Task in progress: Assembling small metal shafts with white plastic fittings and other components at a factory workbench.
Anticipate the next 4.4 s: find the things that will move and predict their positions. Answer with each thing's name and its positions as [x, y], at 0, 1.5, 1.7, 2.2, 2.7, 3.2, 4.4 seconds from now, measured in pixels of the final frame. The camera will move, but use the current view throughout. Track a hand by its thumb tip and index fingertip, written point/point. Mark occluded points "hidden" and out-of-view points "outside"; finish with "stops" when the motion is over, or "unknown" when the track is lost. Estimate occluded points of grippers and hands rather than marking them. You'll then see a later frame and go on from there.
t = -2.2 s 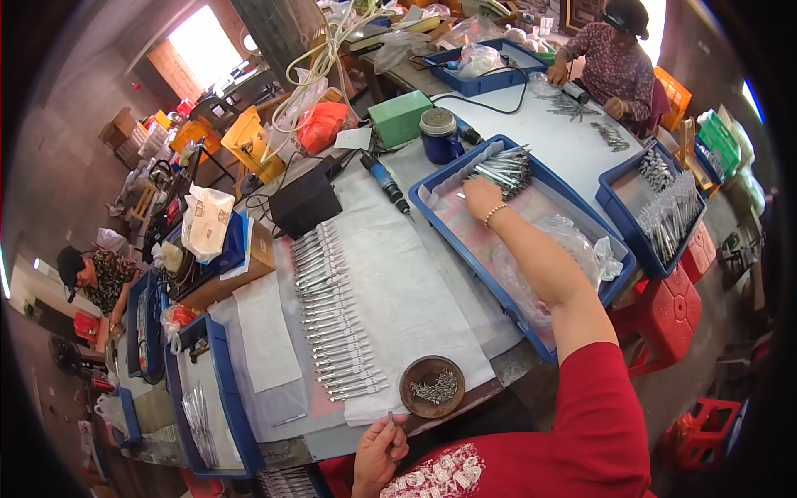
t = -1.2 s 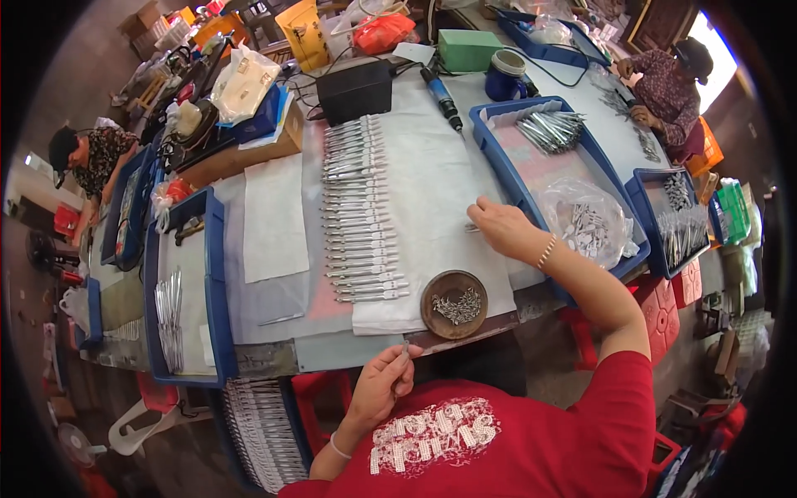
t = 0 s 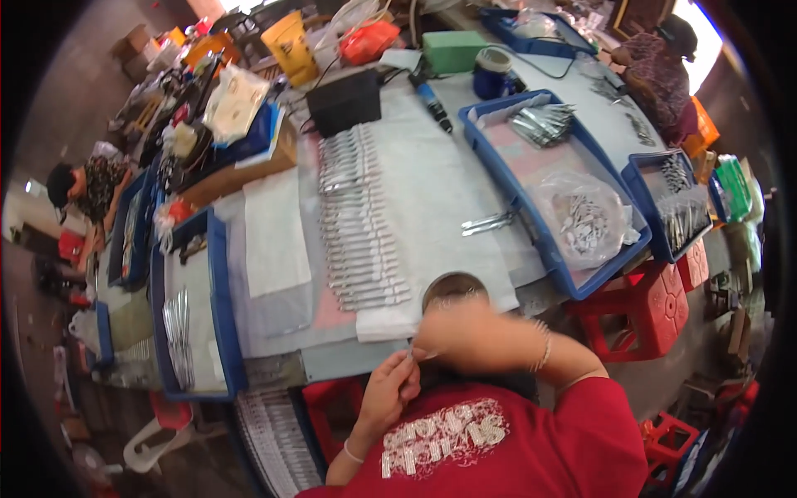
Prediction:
pointed silver metal shaft: [410, 352] [428, 335] [426, 333] [436, 338] [437, 364] [445, 359] [473, 350]
flat silver metal shaft: [426, 354] [448, 339] [441, 335] [442, 334] [441, 358] [449, 357] [476, 350]
left hand: [413, 362]/[423, 355] [422, 342]/[429, 336] [422, 343]/[428, 336] [432, 350]/[435, 343] [442, 357]/[442, 356] [444, 329]/[446, 331] [471, 329]/[486, 345]
right hand: [439, 360]/[443, 352] [453, 336]/[457, 326] [445, 332]/[444, 323] [439, 339]/[439, 335] [442, 344]/[447, 345] [438, 310]/[451, 317] [575, 228]/[573, 222]

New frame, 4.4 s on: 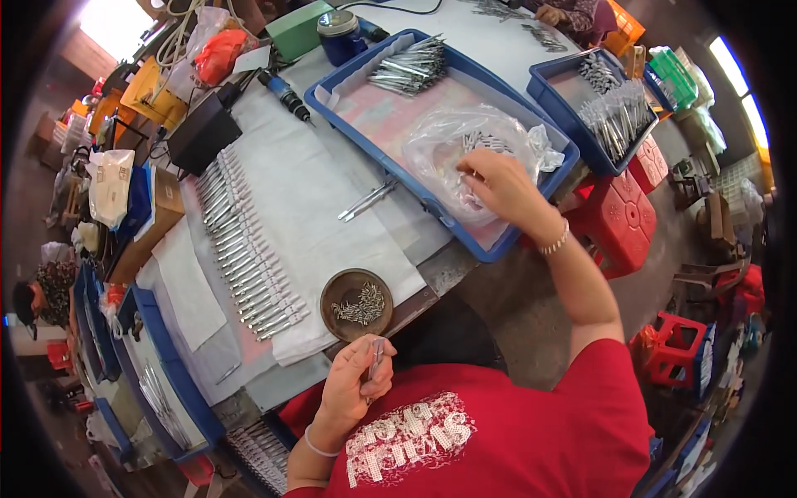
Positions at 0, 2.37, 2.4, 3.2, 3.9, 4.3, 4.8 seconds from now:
pointed silver metal shaft: [374, 364] [357, 390] [357, 389] [358, 379] [354, 380] [345, 377] [342, 378]
white plastic fitting: hidden [345, 368] [345, 366] [344, 351] stops
left hand: [364, 344]/[388, 353] [341, 360]/[367, 364] [340, 358]/[367, 362] [341, 348]/[363, 355] [336, 352]/[357, 356] [328, 349]/[349, 356] [326, 354]/[353, 359]
right hand: [467, 182]/[462, 175] [309, 304]/[309, 326] [309, 300]/[308, 320] [299, 288]/[297, 301] [293, 290]/[291, 304] [315, 270]/[308, 263] [300, 290]/[295, 299]

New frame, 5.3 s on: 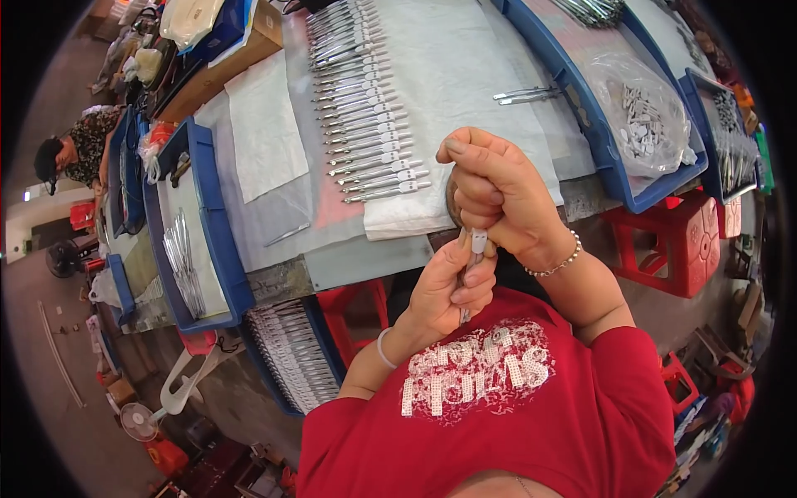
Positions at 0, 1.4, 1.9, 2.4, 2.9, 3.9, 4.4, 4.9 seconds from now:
pointed silver metal shaft: [471, 276] [448, 268] [445, 269] [454, 260] [459, 263] [447, 273] [443, 271] [451, 264]
white plastic fitting: [478, 240] [453, 228] [451, 230] [460, 221] [465, 226] [454, 234] [450, 234] [460, 226]
left hand: [458, 232]/[486, 252] [433, 227]/[463, 241] [430, 232]/[460, 245] [444, 223]/[469, 236] [451, 228]/[473, 232] [439, 242]/[465, 247] [437, 242]/[461, 247] [443, 229]/[472, 238]
right hand: [457, 142]/[448, 159] [521, 181]/[516, 174] [504, 183]/[506, 178] [481, 224]/[481, 219] [473, 236]/[472, 223] [501, 188]/[488, 178] [495, 186]/[495, 181] [520, 180]/[518, 172]

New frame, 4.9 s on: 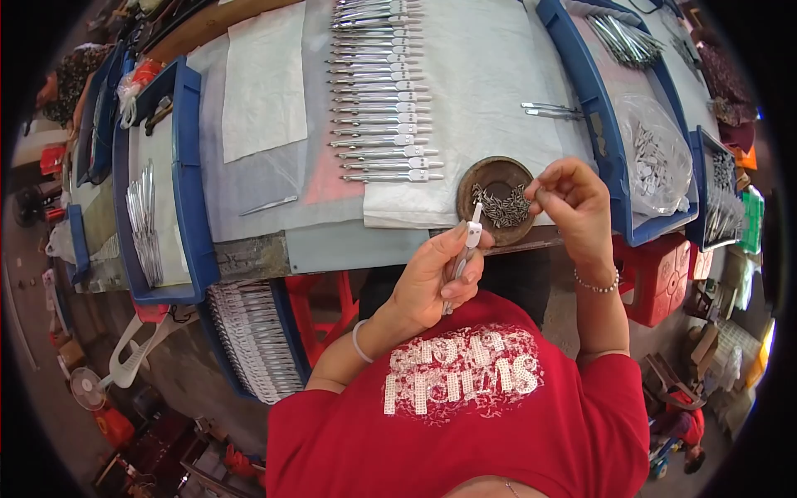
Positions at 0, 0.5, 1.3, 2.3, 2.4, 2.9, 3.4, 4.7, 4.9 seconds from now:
pointed silver metal shaft: [458, 268] [473, 271] [478, 278] [469, 288] [464, 280] [399, 291] [362, 51] hidden hidden
white plastic fitting: [473, 229] [487, 236] [499, 248] [489, 250] [480, 241] [439, 127] [400, 46] hidden hidden
pointed silver metal shaft: [269, 204] [269, 204] [269, 204] [269, 204] [269, 204] [269, 204] [269, 204] [269, 204] [288, 207]
left hand: [455, 229]/[484, 244] [471, 233]/[486, 248] [485, 249]/[493, 261] [473, 244]/[493, 259] [464, 238]/[484, 252] [420, 226]/[447, 223] outside/[121, 469] [307, 246]/[301, 233] [276, 199]/[269, 186]
right hand: [541, 195]/[542, 186] [499, 252]/[509, 243] [500, 259]/[510, 242] [525, 145]/[517, 181] [505, 145]/[494, 171] [444, 276]/[437, 262] [416, 37]/[408, 33] [462, 279]/[452, 259] [458, 301]/[450, 281]

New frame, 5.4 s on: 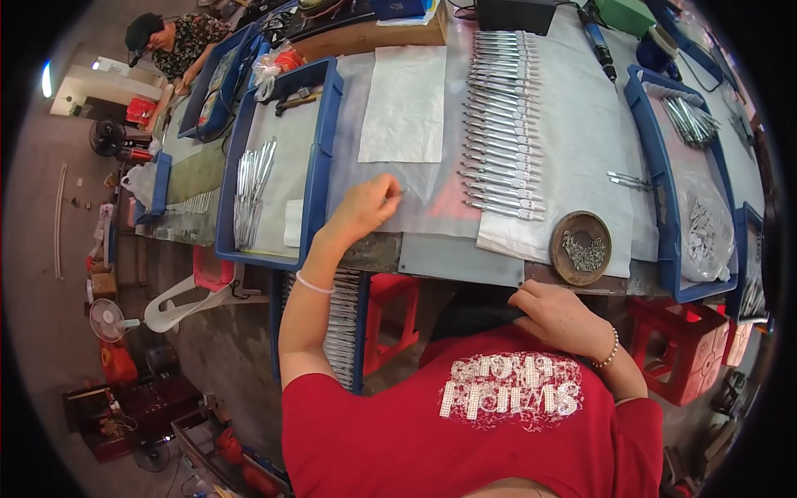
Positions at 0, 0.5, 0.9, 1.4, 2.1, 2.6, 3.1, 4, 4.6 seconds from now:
flat silver metal shaft: [630, 183] [630, 183] [630, 183] [630, 183] [630, 183] [621, 206] [607, 238] [561, 274] [541, 308]
pointed silver metal shaft: [467, 230] [534, 253] [536, 286] [539, 287] [530, 265] [488, 280] [511, 294] [549, 277] [535, 310]
left hand: [398, 202]/[395, 194] [505, 273]/[504, 265] [527, 299]/[528, 287] [535, 299]/[535, 296] [525, 275]/[528, 268] [489, 283]/[489, 273] [518, 274]/[523, 262] [543, 285]/[545, 280] [550, 293]/[547, 290]
right hand: [523, 324]/[520, 306] [546, 250]/[529, 242] [549, 260]/[540, 268] [544, 257]/[535, 271] [590, 217]/[588, 211] [625, 184]/[625, 183] [606, 244]/[601, 235] [557, 278]/[555, 273] [556, 272]/[560, 280]

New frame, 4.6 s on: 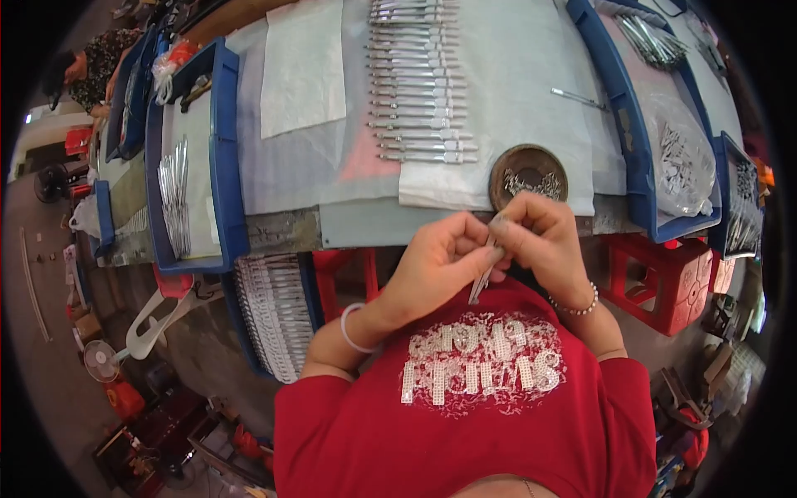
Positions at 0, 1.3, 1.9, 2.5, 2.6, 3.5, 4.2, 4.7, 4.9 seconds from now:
flat silver metal shaft: [486, 270] [498, 241] [544, 259] [562, 256] [561, 256] [509, 257] hidden hidden hidden
pointed silver metal shaft: [479, 273] [492, 241] [537, 256] [555, 252] [554, 253] [503, 256] [541, 256] [516, 264] [532, 257]
white plastic fitting: hidden hidden hidden hidden hidden [667, 161] [568, 251] [548, 257] [550, 249]
left hand: [494, 251]/[492, 247] [509, 211]/[504, 216] [537, 225]/[542, 255] [561, 229]/[562, 260] [560, 230]/[561, 260] [505, 236]/[515, 255] [542, 269]/[543, 244] [538, 275]/[538, 257] [532, 251]/[541, 264]
right hand: [499, 225]/[506, 234] [507, 187]/[514, 200] [559, 245]/[553, 249] [654, 244]/[651, 239] [663, 232]/[661, 227] [666, 175]/[671, 165] [576, 261]/[578, 237] [555, 268]/[555, 250] [573, 246]/[561, 216]

